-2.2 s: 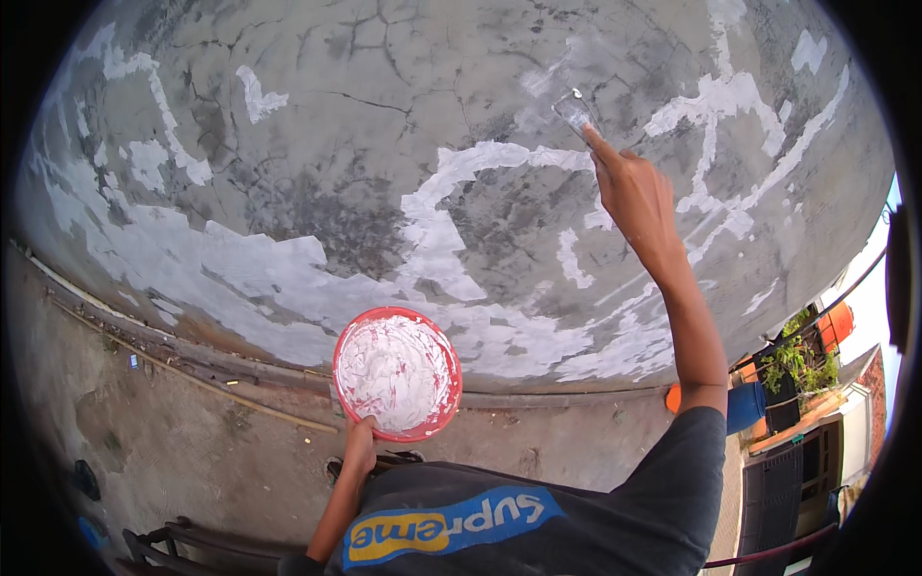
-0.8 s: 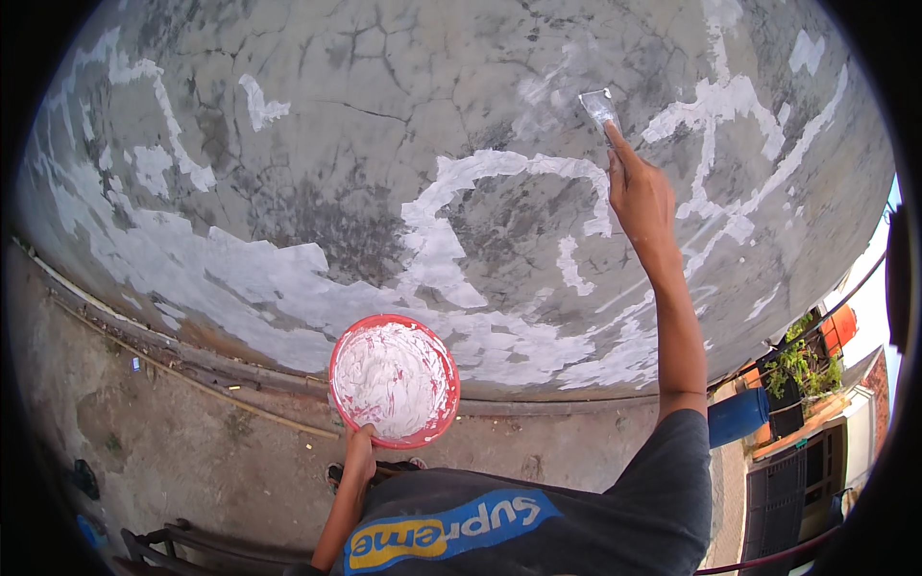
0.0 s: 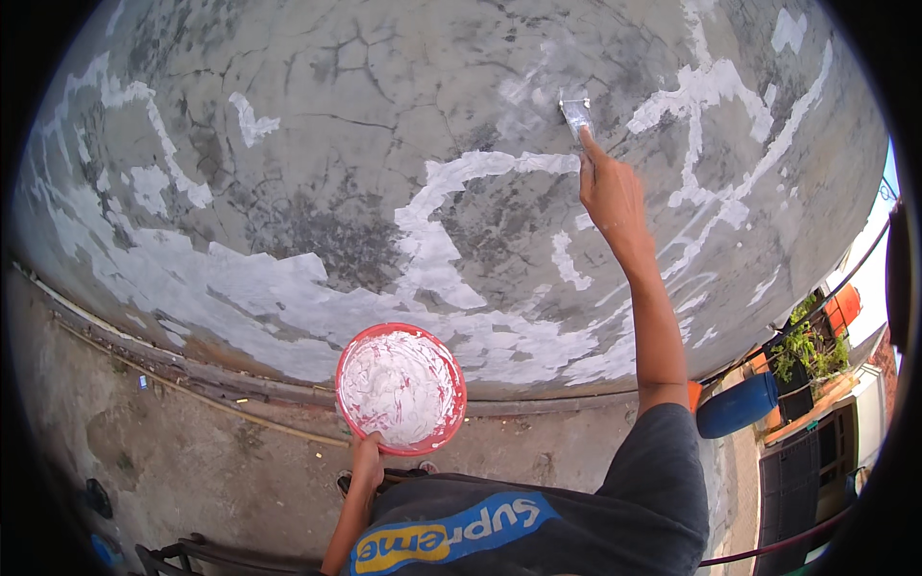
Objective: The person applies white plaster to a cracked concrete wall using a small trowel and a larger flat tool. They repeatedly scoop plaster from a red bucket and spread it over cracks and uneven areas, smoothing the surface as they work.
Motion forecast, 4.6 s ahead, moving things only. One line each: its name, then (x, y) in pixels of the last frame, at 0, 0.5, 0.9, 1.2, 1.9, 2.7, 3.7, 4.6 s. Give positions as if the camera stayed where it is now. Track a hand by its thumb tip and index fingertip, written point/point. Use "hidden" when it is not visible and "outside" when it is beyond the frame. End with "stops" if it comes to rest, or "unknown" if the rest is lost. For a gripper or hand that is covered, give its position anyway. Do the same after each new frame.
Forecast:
red plastic bucket of white plaster: (401, 389) (402, 390) (399, 387) (400, 385) (403, 386) (404, 385) (401, 389) (382, 385)
metal putty knife with yellow handle: (581, 125) (585, 144) (569, 137) (556, 118) (569, 145) (613, 80) (610, 85) (609, 54)
right hand: (587, 157)/(584, 130) (585, 172)/(586, 142) (575, 161)/(574, 133) (565, 161)/(562, 128) (565, 179)/(573, 148) (602, 115)/(607, 92) (618, 120)/(618, 83) (644, 66)/(617, 52)

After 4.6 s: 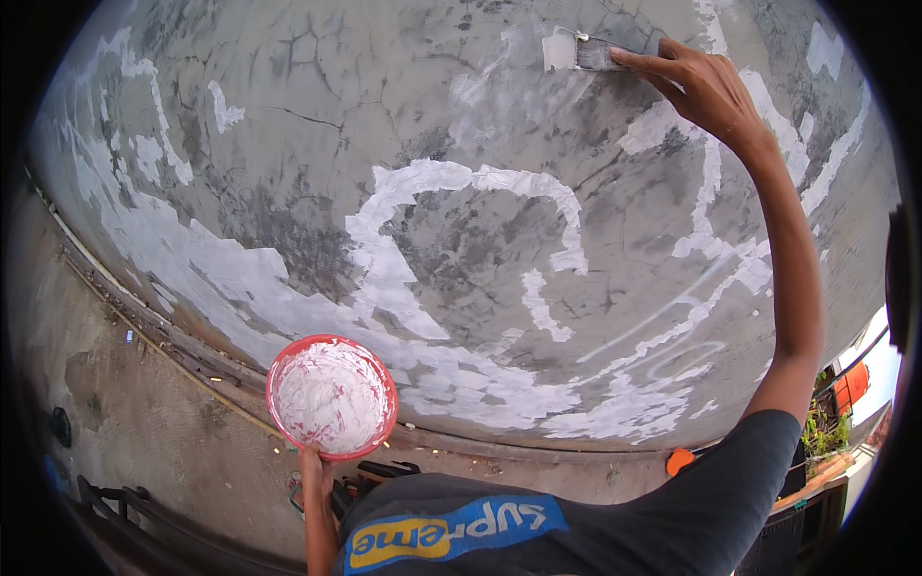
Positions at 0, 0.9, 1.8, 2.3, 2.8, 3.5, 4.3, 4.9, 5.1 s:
red plastic bucket of white plaster: (331, 397) (348, 391) (352, 398) (300, 374) (234, 341) (227, 344) (236, 351) stops
metal putty knife with yellow handle: (606, 56) (574, 63) (594, 55) (322, 324) (299, 398) (281, 404) (295, 385) (295, 384) (302, 381)
left hand: (322, 445)/(321, 431) (340, 443)/(335, 426) (340, 449)/(335, 431) (265, 423)/(275, 409) (207, 396)/(210, 373) (206, 398)/(206, 374) (212, 402)/(217, 383) (213, 399)/(221, 390) (211, 400)/(217, 394)
right hand: (651, 74)/(615, 53) (615, 74)/(594, 55) (642, 84)/(615, 52) (358, 351)/(332, 320) (323, 420)/(300, 396) (307, 421)/(288, 398) (313, 408)/(300, 375) (320, 408)/(301, 380) (325, 405)/(307, 377)

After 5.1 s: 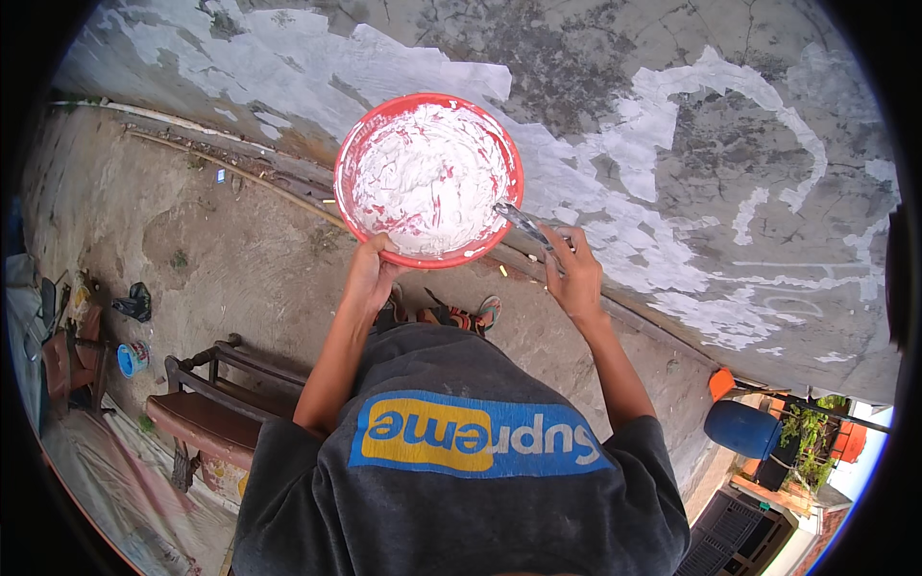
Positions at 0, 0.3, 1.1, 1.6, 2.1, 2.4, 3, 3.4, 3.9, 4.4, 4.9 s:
red plastic bucket of white plaster: (429, 180) (435, 184) (436, 181) (437, 179) (446, 187) (452, 194) (453, 193) (445, 202) (440, 219) (433, 220) (462, 216)
metal putty knife with yellow handle: (527, 226) (513, 223) (537, 231) (562, 222) (537, 243) (518, 267) (520, 260) (518, 240) (715, 166) (737, 54) (755, 44)
left hand: (391, 244)/(399, 237) (394, 244)/(403, 235) (393, 246)/(396, 223) (393, 245)/(388, 213) (400, 249)/(390, 213) (408, 259)/(388, 212) (405, 252)/(389, 215) (405, 260)/(400, 225) (398, 259)/(407, 243) (393, 265)/(403, 254) (427, 263)/(431, 250)
right hand: (547, 254)/(542, 224) (533, 248)/(529, 222) (550, 244)/(554, 242) (577, 240)/(576, 220) (552, 254)/(548, 238) (530, 277)/(526, 263) (529, 269)/(527, 255) (542, 250)/(530, 241) (718, 193)/(705, 157) (761, 113)/(752, 64) (791, 93)/(772, 45)

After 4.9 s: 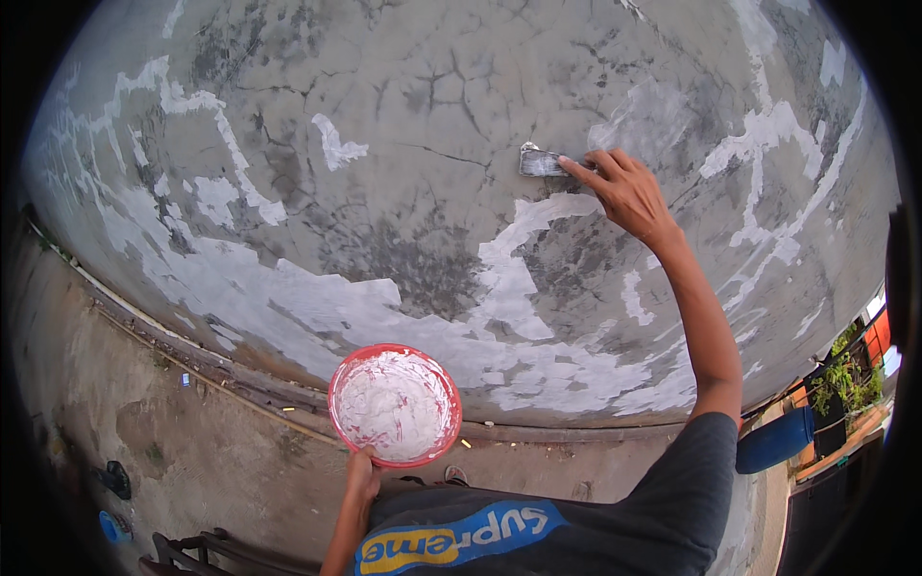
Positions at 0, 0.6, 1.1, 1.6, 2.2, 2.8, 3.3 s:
red plastic bucket of white plaster: (395, 406) (419, 402) (418, 402) (383, 406) (381, 406) (384, 407) (392, 418)
metal putty knife with yellow handle: (555, 166) (568, 165) (548, 164) (555, 197) (533, 151) (568, 174) (564, 168)
left hand: (375, 450)/(377, 439) (407, 453)/(399, 433) (398, 447)/(400, 431) (359, 450)/(358, 429) (356, 452)/(357, 431) (359, 449)/(361, 430) (363, 458)/(367, 440)
right hand: (603, 180)/(564, 158) (615, 191)/(575, 165) (581, 210)/(559, 166) (563, 246)/(560, 199) (542, 213)/(539, 167) (598, 220)/(574, 178) (594, 212)/(572, 174)

